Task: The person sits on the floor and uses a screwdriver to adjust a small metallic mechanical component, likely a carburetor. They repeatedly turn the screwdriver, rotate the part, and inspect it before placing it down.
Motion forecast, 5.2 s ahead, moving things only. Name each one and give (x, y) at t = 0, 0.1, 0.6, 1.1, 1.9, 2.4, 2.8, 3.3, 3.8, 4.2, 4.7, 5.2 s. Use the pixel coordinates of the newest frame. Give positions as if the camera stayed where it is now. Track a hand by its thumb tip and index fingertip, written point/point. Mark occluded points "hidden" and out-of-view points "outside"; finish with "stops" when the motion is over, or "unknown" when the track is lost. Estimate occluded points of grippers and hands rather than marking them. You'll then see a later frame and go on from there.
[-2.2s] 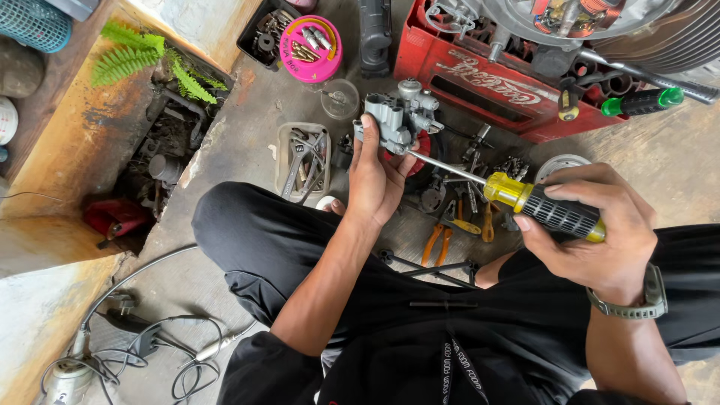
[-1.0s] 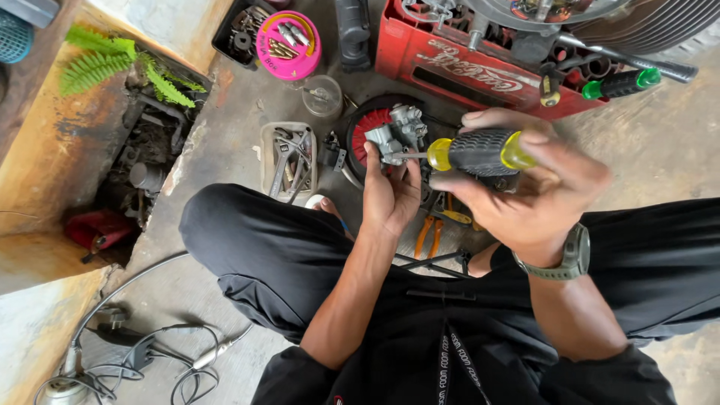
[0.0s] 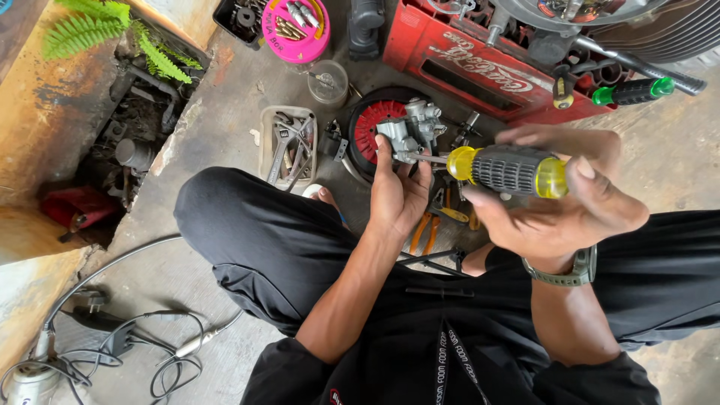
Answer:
yellow and black screwdriver: (484, 165) (486, 165) (486, 174) (495, 177) (497, 176) (497, 187) (496, 186) (496, 195) (465, 272) (467, 281) (464, 274) (464, 265)
left hand: (379, 139)/(400, 137) (379, 141)/(400, 137) (379, 140)/(400, 136) (382, 140)/(399, 137) (380, 140)/(400, 138) (379, 140)/(400, 137) (378, 141)/(396, 136) (376, 139)/(395, 132) (373, 138)/(412, 137) (370, 134)/(412, 148) (369, 135)/(408, 148) (376, 137)/(410, 130)
right hand: (464, 169)/(590, 168) (498, 187)/(587, 169) (480, 191)/(588, 194) (475, 186)/(613, 195) (496, 195)/(607, 201) (468, 200)/(596, 224) (484, 199)/(596, 217) (498, 221)/(600, 236) (463, 315)/(491, 286) (493, 322)/(486, 301) (469, 318)/(489, 292) (466, 311)/(493, 269)

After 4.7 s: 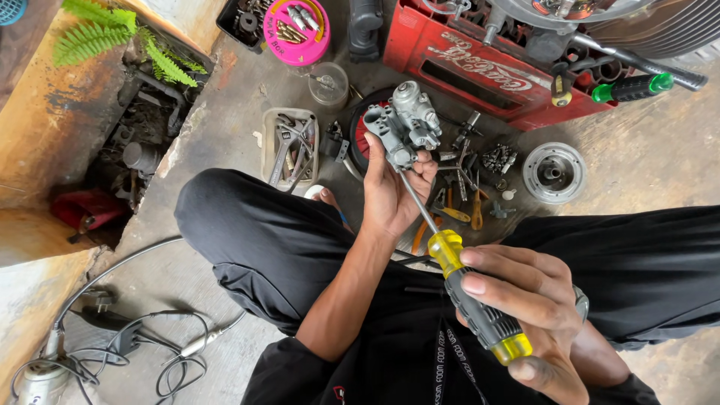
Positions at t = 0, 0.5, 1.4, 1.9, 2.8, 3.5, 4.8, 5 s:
silver metal carburetor: (403, 123) (404, 124) (402, 121) (401, 129) (393, 132) (389, 115) (391, 118) (393, 122)
yellow and black screwdriver: (454, 267) (456, 259) (476, 252) (477, 272) (477, 267) (483, 216) (483, 208) (476, 213)
left hand: (363, 132)/(402, 144) (371, 135)/(405, 128) (371, 137)/(400, 124) (369, 143)/(409, 126) (359, 143)/(373, 111) (362, 133)/(364, 111) (361, 134)/(343, 126) (355, 131)/(348, 130)
right hand: (461, 310)/(478, 283) (459, 304)/(484, 262) (469, 282)/(519, 284) (471, 300)/(525, 326) (474, 304)/(500, 266) (475, 244)/(498, 207) (491, 225)/(498, 199) (482, 233)/(490, 205)

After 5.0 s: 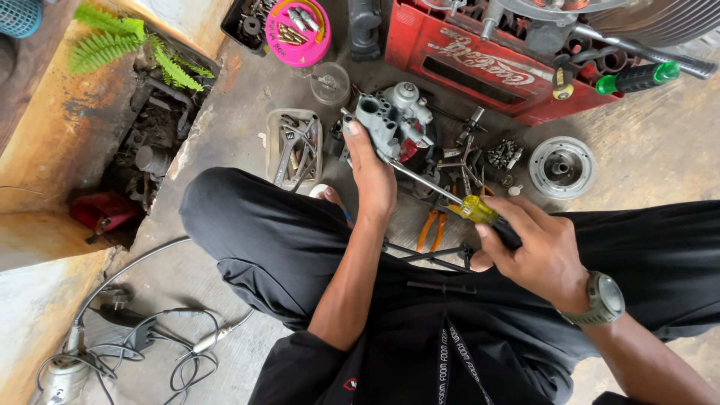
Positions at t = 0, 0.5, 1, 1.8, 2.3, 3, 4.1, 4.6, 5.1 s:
silver metal carburetor: (390, 119) (372, 127) (363, 130) (356, 128) (387, 126) (404, 135) stops
yellow and black screwdriver: (474, 208) (453, 217) (440, 223) (439, 222) (464, 178) (451, 143) stops
left hand: (351, 129)/(347, 128) (319, 139)/(352, 117) (309, 138)/(343, 115) (300, 128)/(339, 108) (345, 122)/(383, 104) (369, 134)/(408, 131) (372, 131)/(407, 132) stops
right hand: (479, 228)/(487, 200) (453, 231)/(460, 204) (438, 238)/(442, 205) (438, 238)/(441, 207) (449, 195)/(471, 160) (408, 163)/(445, 142) stops

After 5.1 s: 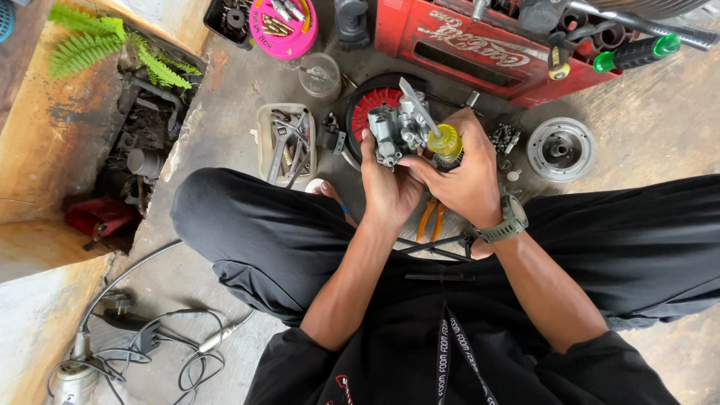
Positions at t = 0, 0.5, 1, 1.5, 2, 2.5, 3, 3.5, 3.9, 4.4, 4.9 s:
silver metal carburetor: (397, 128) (398, 128) (399, 135) (396, 137) (343, 130) (278, 156) (286, 156) (297, 138) (340, 127) (364, 125) (368, 123)
yellow and black screwdriver: (442, 138) (445, 140) (455, 146) (457, 143) (472, 122) (370, 92) (326, 70) (359, 72) (453, 128) (448, 151) (439, 157)
small metal adjusting screw: hidden hidden hidden hidden hidden hidden hidden hidden (412, 134) (403, 150) (401, 150)
left hand: (366, 124)/(400, 126) (366, 122)/(401, 124) (362, 114)/(401, 97) (331, 113)/(394, 99) (288, 126)/(329, 110) (236, 163)/(271, 154) (241, 161)/(279, 151) (249, 144)/(293, 134) (291, 121)/(330, 110) (319, 120)/(351, 110) (322, 114)/(357, 102)
right hand: (403, 156)/(440, 138) (405, 156)/(443, 140) (413, 157)/(452, 138) (422, 146)/(455, 141) (461, 140)/(471, 130) (366, 103)/(371, 97) (323, 82)/(333, 78) (349, 83)/(358, 77) (423, 143)/(421, 132) (416, 153)/(415, 149) (411, 156)/(412, 149)

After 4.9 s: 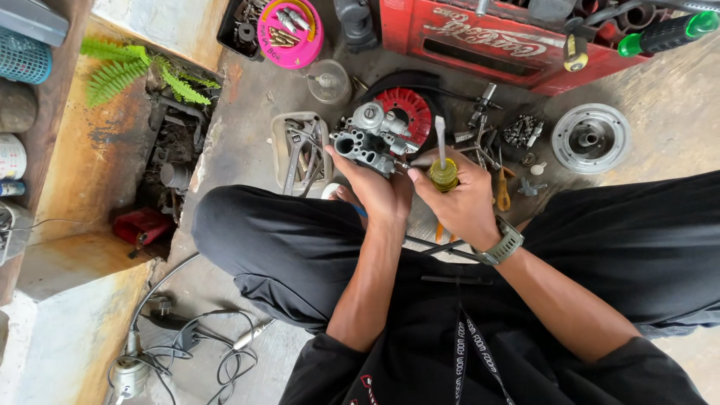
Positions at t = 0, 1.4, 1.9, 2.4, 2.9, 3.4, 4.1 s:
right hand: (414, 171)/(414, 164) (412, 176)/(417, 168) (412, 175)/(418, 176) (412, 177)/(419, 170) (411, 174)/(416, 177) (416, 173)/(422, 194) (429, 185)/(428, 175)

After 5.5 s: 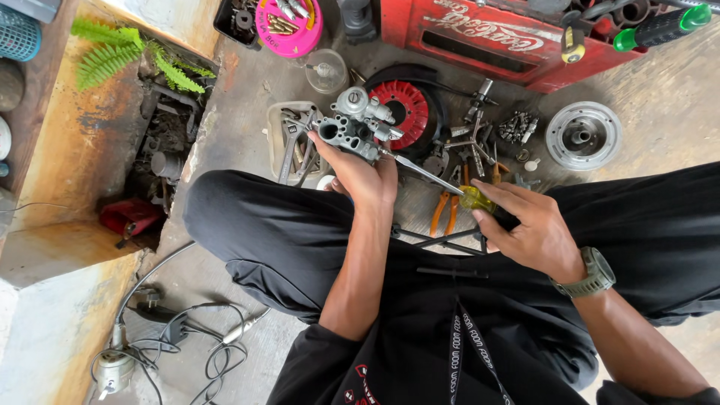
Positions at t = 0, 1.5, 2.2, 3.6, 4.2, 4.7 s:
right hand: (478, 213)/(474, 180) (486, 206)/(481, 184) (480, 226)/(489, 181) (486, 208)/(479, 184) (480, 218)/(490, 187) (483, 211)/(477, 191)

